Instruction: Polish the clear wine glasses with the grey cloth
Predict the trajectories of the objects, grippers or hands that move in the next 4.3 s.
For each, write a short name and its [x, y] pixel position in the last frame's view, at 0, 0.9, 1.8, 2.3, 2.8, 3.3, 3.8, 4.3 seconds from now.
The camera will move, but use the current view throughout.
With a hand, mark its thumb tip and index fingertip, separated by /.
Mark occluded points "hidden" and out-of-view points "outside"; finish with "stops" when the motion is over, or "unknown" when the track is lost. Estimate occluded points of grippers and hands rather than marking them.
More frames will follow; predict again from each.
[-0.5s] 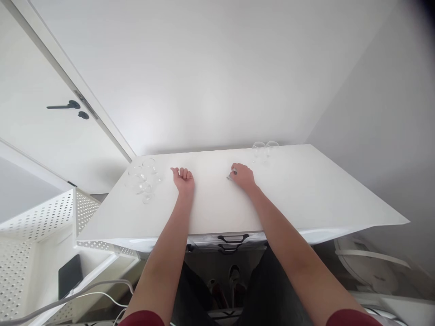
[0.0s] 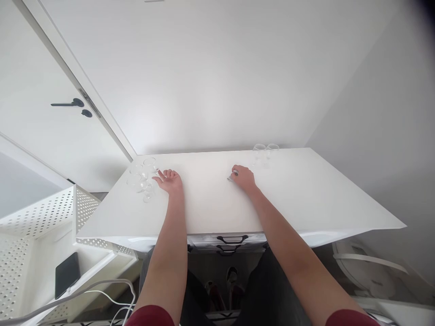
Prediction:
clear wine glass: [153, 169] [191, 159] [211, 165] [215, 167] [216, 165] [214, 164] [214, 168] [222, 171]
grey cloth: [232, 177] [231, 172] [224, 168] [225, 172] [226, 173] [223, 173] [222, 174] [231, 170]
left hand: [150, 177]/[158, 172] [185, 157]/[187, 155] [205, 161]/[208, 165] [210, 163]/[214, 164] [214, 166]/[216, 161] [214, 166]/[215, 159] [215, 168]/[217, 163] [209, 164]/[216, 170]
right hand: [235, 174]/[232, 173] [239, 160]/[241, 163] [225, 176]/[228, 164] [223, 174]/[224, 159] [226, 178]/[225, 156] [224, 179]/[222, 158] [224, 181]/[221, 162] [234, 175]/[230, 164]

